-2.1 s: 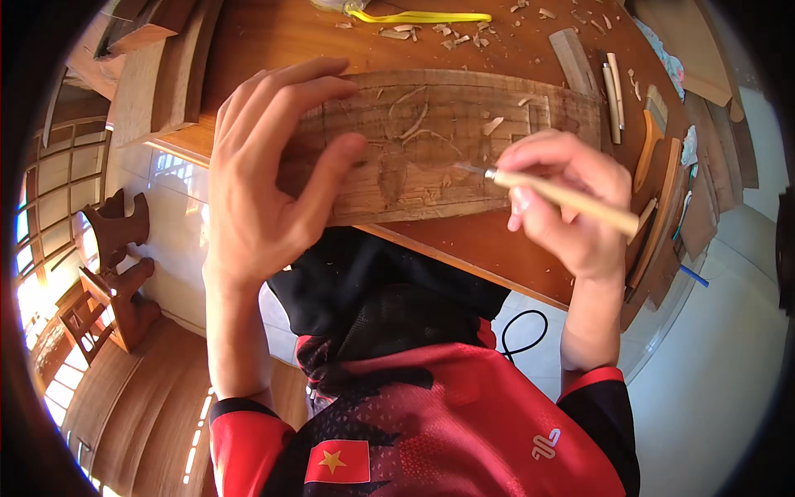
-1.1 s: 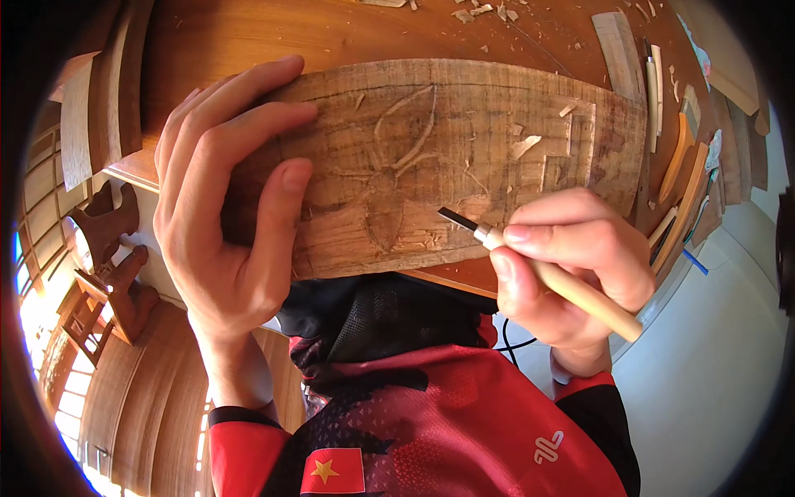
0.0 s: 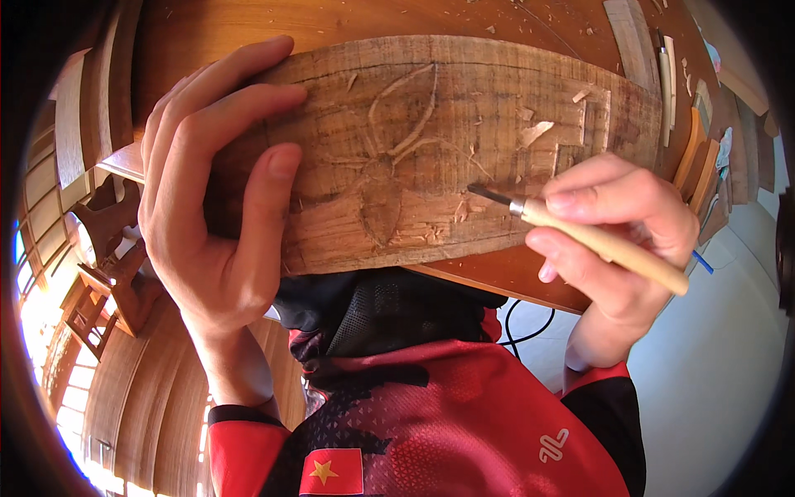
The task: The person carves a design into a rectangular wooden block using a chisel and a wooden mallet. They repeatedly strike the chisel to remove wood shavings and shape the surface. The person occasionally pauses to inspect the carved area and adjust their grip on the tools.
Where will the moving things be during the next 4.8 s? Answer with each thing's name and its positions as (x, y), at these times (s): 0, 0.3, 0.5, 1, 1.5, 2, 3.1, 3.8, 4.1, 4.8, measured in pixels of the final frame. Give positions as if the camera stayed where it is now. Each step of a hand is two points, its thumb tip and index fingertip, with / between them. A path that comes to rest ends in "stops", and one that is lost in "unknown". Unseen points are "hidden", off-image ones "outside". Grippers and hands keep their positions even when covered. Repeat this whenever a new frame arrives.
small carving chisel with pale wooden handle: (581, 234) (585, 220) (583, 198) (580, 141) (530, 116) (550, 95) (531, 107) (453, 87) (332, 207) (465, 39)
left hand: (276, 144)/(279, 89) (270, 133)/(278, 84) (270, 125)/(283, 78) (267, 118)/(280, 72) (265, 112)/(279, 68) (287, 118)/(288, 80) unknown
right hand: (536, 236)/(559, 209) (543, 215)/(558, 193) (542, 197)/(548, 162) (533, 155)/(526, 129) (520, 135)/(504, 106) (515, 179)/(493, 152) (474, 179)/(467, 176) (461, 225)/(467, 199) (452, 221)/(501, 200) (451, 161)/(435, 148)

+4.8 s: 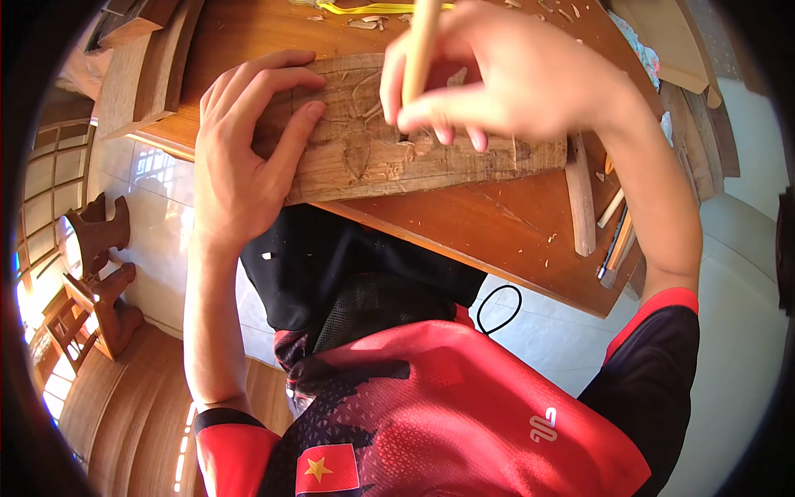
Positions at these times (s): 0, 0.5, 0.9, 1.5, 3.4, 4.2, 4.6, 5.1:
small carving chisel with pale wooden handle: (420, 56) (481, 85) (503, 94) (461, 79) (497, 114) (499, 117) (494, 110) (475, 83)
right hand: (414, 124)/(405, 120) (443, 121)/(427, 112) (466, 123)/(449, 119) (431, 122)/(416, 124) (459, 120)/(445, 121) (459, 117)/(446, 119) (453, 119)/(440, 115) (429, 122)/(417, 119)

